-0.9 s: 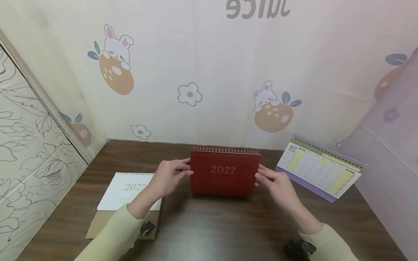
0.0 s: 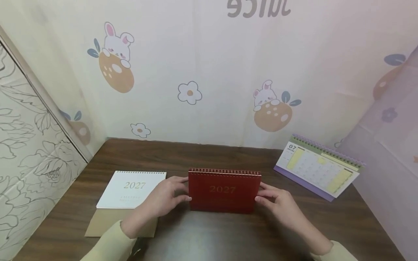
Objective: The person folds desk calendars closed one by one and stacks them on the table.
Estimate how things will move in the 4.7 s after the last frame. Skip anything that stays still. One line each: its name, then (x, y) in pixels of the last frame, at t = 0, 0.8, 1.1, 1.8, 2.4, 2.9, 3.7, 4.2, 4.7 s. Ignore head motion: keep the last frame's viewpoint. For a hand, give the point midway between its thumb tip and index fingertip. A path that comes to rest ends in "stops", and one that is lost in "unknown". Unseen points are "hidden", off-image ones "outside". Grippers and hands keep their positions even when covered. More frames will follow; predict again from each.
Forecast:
red 2027 desk calendar: (223, 191) (223, 191) (223, 191) (225, 189) (225, 185) (224, 189) (224, 194) (225, 198) (225, 199)
left hand: (196, 199) (196, 199) (196, 200) (198, 201) (198, 197) (199, 191) (202, 191) stops
right hand: (260, 198) (260, 207) (259, 208) (261, 205) (262, 199) (262, 195) (258, 196) (257, 197) (259, 199)

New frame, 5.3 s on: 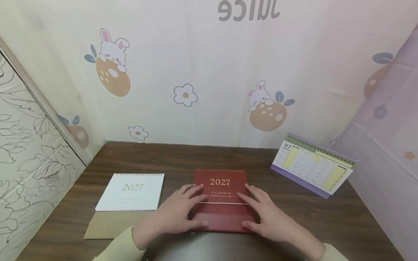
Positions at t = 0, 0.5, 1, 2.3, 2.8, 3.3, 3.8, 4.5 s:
red 2027 desk calendar: (221, 199) (221, 199) (222, 200) (222, 200) (221, 200) (220, 200) (219, 199) (208, 200)
left hand: (214, 210) (221, 222) (221, 222) (203, 195) (200, 198) (200, 197) (201, 191) (187, 191)
right hand: (246, 209) (238, 218) (239, 223) (260, 199) (256, 203) (256, 205) (255, 205) (241, 200)

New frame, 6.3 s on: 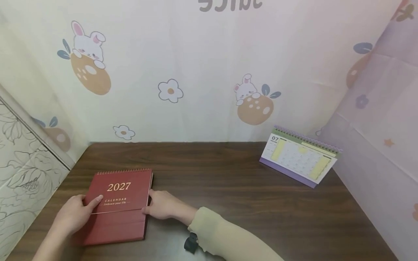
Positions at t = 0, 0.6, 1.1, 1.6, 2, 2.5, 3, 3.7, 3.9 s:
left hand: (99, 198) (99, 198) (99, 192) (136, 184) (179, 182) (213, 170) (248, 153) (276, 133) (280, 134)
right hand: (148, 203) (149, 204) (148, 205) (165, 195) (207, 187) (262, 179) (315, 171) (349, 162) (347, 161)

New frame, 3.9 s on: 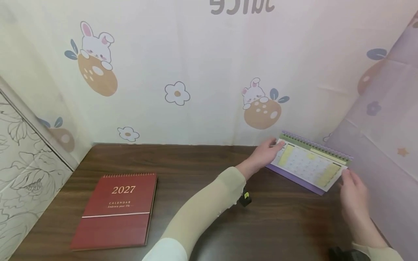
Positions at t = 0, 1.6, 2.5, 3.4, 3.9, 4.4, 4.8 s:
purple 2027 desk calendar: (308, 162) (309, 167) stops
left hand: (288, 139) (292, 133) (287, 135) (285, 140) (284, 143) (286, 146) (284, 151)
right hand: (358, 169) (370, 155) (367, 164) (364, 172) (361, 175) (350, 175) (348, 178)

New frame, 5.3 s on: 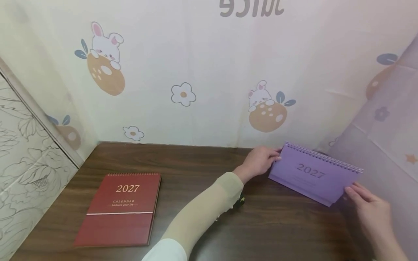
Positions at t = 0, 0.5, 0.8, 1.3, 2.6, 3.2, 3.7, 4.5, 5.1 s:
purple 2027 desk calendar: (313, 175) (313, 173) (304, 171) (274, 169) (226, 181) (226, 181) (226, 183) (228, 175) (225, 184)
left hand: (289, 156) (287, 154) (278, 153) (248, 156) (201, 177) (200, 187) (200, 192) (200, 186) (202, 182)
right hand: (353, 188) (355, 185) (346, 182) (316, 177) (262, 181) (261, 189) (260, 199) (262, 191) (262, 189)

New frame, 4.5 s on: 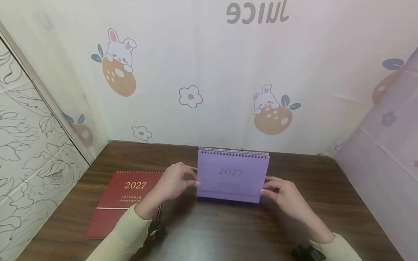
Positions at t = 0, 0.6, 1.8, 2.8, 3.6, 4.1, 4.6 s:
purple 2027 desk calendar: (232, 175) (229, 184) (227, 195) stops
left hand: (205, 185) (206, 181) (207, 188) (219, 210) (221, 213) (215, 198) (206, 191)
right hand: (266, 192) (265, 190) (263, 198) (255, 212) (253, 215) (261, 198) (263, 202)

